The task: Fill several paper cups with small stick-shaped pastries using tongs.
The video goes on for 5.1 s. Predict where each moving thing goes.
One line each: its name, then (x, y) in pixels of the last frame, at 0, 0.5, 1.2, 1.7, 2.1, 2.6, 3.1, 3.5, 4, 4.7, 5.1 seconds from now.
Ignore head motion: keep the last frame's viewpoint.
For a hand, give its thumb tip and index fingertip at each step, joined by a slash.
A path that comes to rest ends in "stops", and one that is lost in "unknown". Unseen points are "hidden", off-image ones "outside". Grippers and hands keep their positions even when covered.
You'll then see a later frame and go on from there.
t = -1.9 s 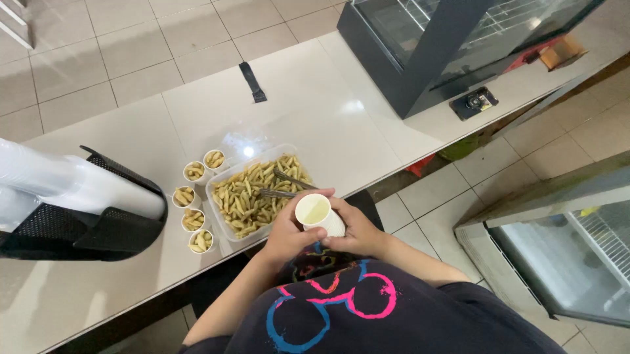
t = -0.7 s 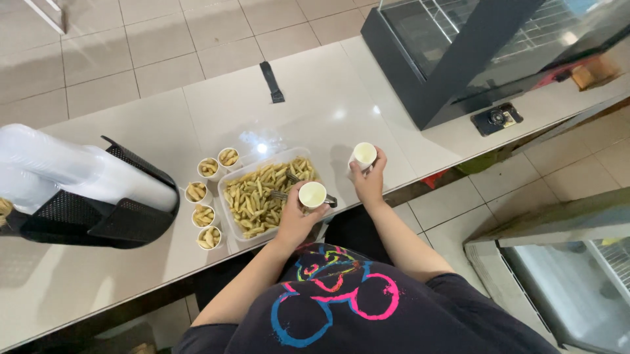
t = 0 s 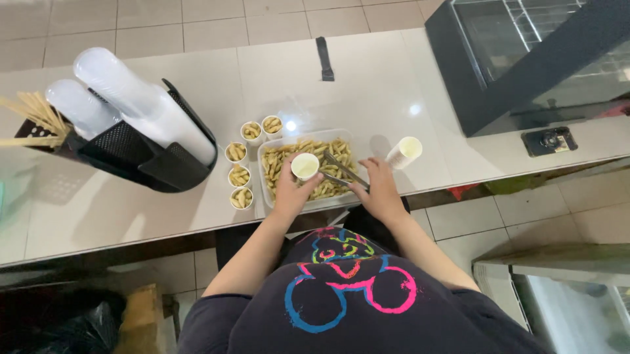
white paper cup: (305, 167) (291, 169) (281, 162) (282, 161) (287, 161) (287, 162) (287, 159) (285, 161) (286, 163) stops
metal tongs: (341, 172) (333, 164) (312, 187) (314, 191) (307, 192) (309, 189) (331, 168) (334, 182) (314, 191) (308, 183) (330, 168)
left hand: (321, 177)/(304, 155) (304, 177)/(289, 158) (297, 164)/(277, 150) (299, 164)/(279, 150) (303, 165)/(283, 151) (303, 166)/(284, 151) (299, 167)/(272, 143) (295, 170)/(276, 146) (301, 170)/(282, 149) (298, 169)/(282, 157) (298, 169)/(283, 155)
right hand: (351, 186)/(363, 161) (352, 182)/(354, 164) (330, 194)/(319, 187) (331, 190)/(321, 188) (311, 197)/(319, 191) (314, 193)/(321, 189) (341, 176)/(345, 171) (351, 186)/(350, 179) (330, 192)/(324, 190) (314, 188)/(316, 181) (343, 176)/(348, 174)

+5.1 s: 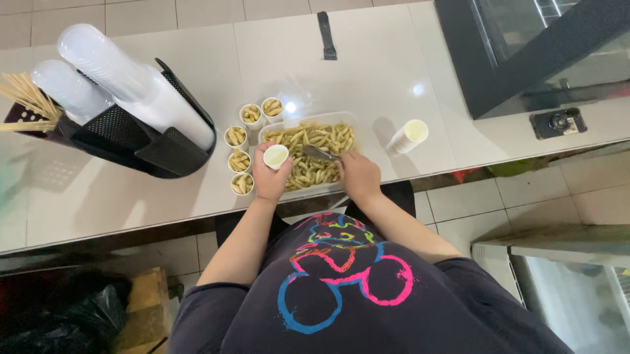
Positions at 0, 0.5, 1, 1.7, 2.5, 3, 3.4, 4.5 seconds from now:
metal tongs: (322, 154) (348, 135) (316, 163) (318, 124) (337, 154) (307, 173) (311, 159) (317, 153)
right hand: (336, 163)/(341, 161) (362, 150)/(363, 146) (339, 177)/(334, 169) (337, 130)/(330, 120) (355, 158)/(343, 150) (329, 181)/(322, 173) (334, 173)/(327, 160) (338, 171)/(333, 160)

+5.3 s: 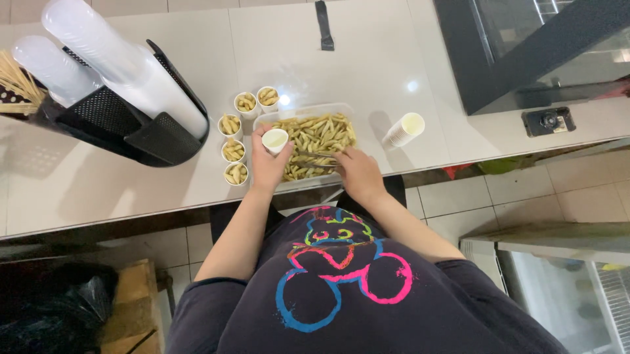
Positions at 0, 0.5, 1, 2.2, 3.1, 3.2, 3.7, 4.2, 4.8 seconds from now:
white paper cup: (275, 141) (276, 145) (278, 147) (277, 147) (269, 146) (269, 146) (272, 145) (274, 145) (288, 148)
metal tongs: (319, 158) (338, 140) (348, 133) (354, 129) (328, 123) (320, 133) (337, 149) (345, 134) (318, 142)
left hand: (292, 143)/(271, 128) (293, 148)/(271, 131) (293, 154)/(274, 132) (296, 153)/(275, 134) (285, 151)/(264, 134) (286, 150)/(265, 134) (287, 150)/(267, 133) (289, 150)/(269, 133) (302, 156)/(284, 136)
right hand: (339, 170)/(334, 155) (351, 153)/(351, 140) (361, 148)/(363, 135) (367, 144)/(369, 131) (350, 135)/(343, 122) (342, 143)/(335, 129) (354, 155)/(351, 147) (363, 144)/(362, 137) (338, 154)/(335, 143)

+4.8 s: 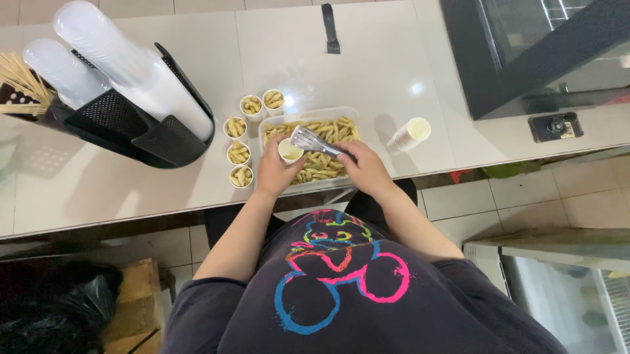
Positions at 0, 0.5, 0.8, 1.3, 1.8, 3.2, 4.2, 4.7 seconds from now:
white paper cup: (290, 150) (277, 145) (276, 145) (274, 145) (275, 145) (286, 149) stops
metal tongs: (321, 145) (330, 173) (306, 172) (312, 150) (352, 128) (325, 137) (346, 126) (361, 138)
left hand: (304, 159)/(287, 138) (295, 151)/(271, 133) (294, 150)/(272, 134) (290, 148)/(268, 132) (291, 149)/(269, 134) (301, 156)/(279, 137) (297, 155)/(277, 127) (296, 158)/(281, 136)
right hand: (340, 157)/(337, 145) (349, 173)/(341, 168) (323, 176)/(315, 167) (336, 170)/(329, 153) (365, 143)/(368, 136) (340, 147)/(340, 142) (360, 143)/(361, 133) (368, 158)/(373, 152)

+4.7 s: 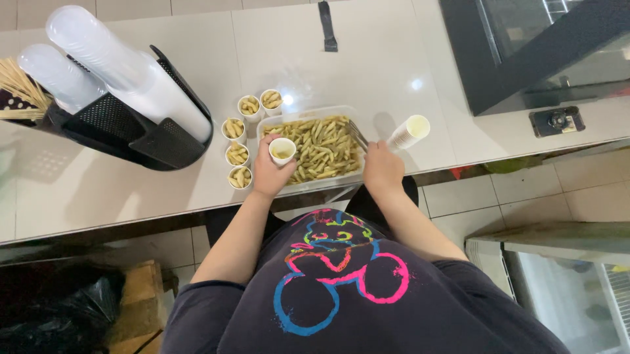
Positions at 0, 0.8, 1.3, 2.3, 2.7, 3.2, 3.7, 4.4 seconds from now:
metal tongs: (359, 138) (359, 139) (357, 145) (351, 131) (348, 133) (332, 151) (318, 162) (316, 165)
right hand: (367, 158)/(371, 152) (368, 159)/(366, 153) (362, 155)/(363, 151) (359, 146)/(360, 137) (353, 144)/(353, 139) (339, 163)/(337, 154) (331, 175)/(329, 166) (326, 176)/(325, 166)

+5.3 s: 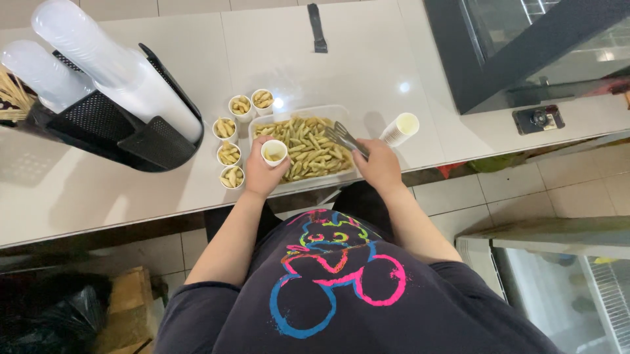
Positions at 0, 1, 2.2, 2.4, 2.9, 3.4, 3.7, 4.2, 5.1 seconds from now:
metal tongs: (346, 140) (317, 143) (308, 173) (307, 171) (312, 163) (330, 143) (347, 136) (310, 157) (310, 157)
right hand: (355, 152)/(358, 141) (332, 158)/(330, 146) (328, 176)/(316, 167) (329, 176)/(318, 165) (330, 171)/(324, 161) (346, 159)/(342, 148) (357, 153)/(358, 143) (323, 170)/(324, 159) (326, 172)/(324, 157)

